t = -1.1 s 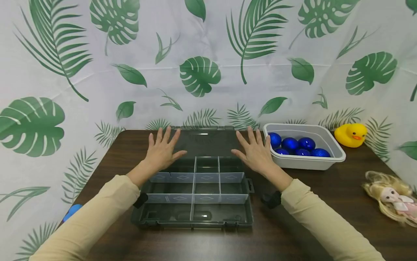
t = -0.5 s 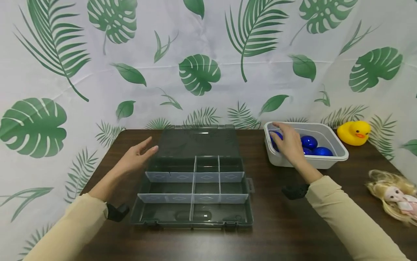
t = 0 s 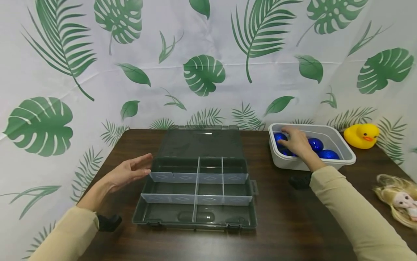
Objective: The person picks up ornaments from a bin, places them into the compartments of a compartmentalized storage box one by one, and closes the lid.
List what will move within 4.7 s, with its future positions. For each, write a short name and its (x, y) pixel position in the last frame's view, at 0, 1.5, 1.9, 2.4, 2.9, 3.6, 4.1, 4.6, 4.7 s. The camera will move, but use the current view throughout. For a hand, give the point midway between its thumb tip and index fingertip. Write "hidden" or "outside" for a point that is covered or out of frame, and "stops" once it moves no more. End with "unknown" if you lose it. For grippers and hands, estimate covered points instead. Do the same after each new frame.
matte blue ball ornament: (280, 140) (258, 127) (205, 147) (188, 170) stops
shiny blue ball ornament: (287, 152) (287, 152) (287, 152) (287, 152) (287, 153) (286, 153) (269, 131) (215, 158) (212, 163)
right hand: (282, 135) (261, 127) (211, 145) (196, 160) (259, 137) (286, 153) (273, 129) (220, 154) (218, 158)

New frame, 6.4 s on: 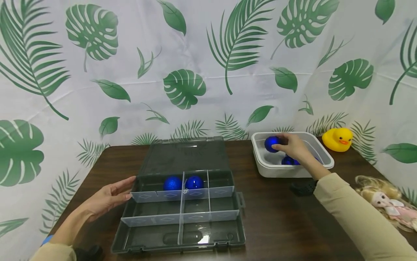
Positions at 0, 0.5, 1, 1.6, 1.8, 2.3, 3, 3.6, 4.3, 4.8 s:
matte blue ball ornament: (272, 144) (236, 156) (220, 176) (222, 181) stops
shiny blue ball ornament: (288, 161) (288, 161) (288, 161) (288, 161) (288, 161) (279, 160) (218, 160) (161, 185) (169, 206) (169, 206)
right hand: (275, 141) (241, 151) (223, 172) (274, 147) (289, 152) (280, 157) (223, 155) (169, 179) (179, 185) (274, 135)

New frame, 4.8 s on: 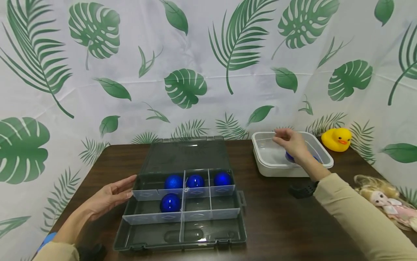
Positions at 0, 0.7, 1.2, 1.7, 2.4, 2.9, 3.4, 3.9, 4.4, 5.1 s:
shiny blue ball ornament: (291, 155) (290, 151) (279, 142) (220, 165) (199, 197) (195, 201) stops
matte blue ball ornament: (308, 161) (308, 161) (308, 161) (308, 161) (308, 161) (308, 161) (308, 161) (303, 161) (281, 145) (228, 187)
right hand: (274, 135) (292, 146) (281, 137) (226, 159) (200, 194) (238, 156) (302, 149) (301, 158) (283, 141) (232, 183)

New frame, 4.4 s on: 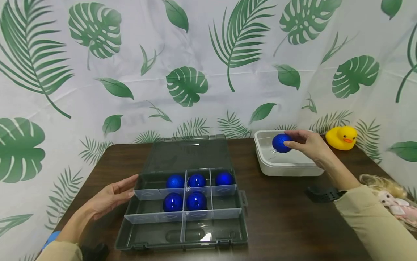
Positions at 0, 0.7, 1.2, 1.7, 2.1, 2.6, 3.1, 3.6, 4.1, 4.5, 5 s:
translucent gray compartment box with lid: (185, 201) (185, 201) (185, 201) (185, 201) (185, 201) (186, 201) (186, 199) (184, 197) (184, 199) (187, 192) (191, 173)
matte blue ball ornament: (282, 143) (228, 186) (224, 200) (222, 163) stops
left hand: (138, 185) (138, 185) (138, 185) (135, 174) (142, 160) (147, 161) (147, 155) (136, 154) (126, 176) (135, 178) (150, 166)
right hand: (285, 139) (233, 182) (232, 195) (239, 158) (233, 155) (232, 155) (232, 148) (236, 147) (245, 168) (245, 175) (239, 165)

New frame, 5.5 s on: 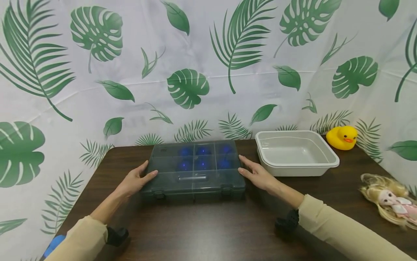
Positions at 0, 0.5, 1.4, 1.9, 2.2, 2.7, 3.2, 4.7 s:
left hand: (154, 166) (155, 166) (230, 175) (230, 177) (230, 178) (230, 178) (230, 178) (194, 172)
right hand: (241, 162) (241, 163) (242, 166) (252, 194) (237, 199) (233, 199) (234, 199) (211, 200)

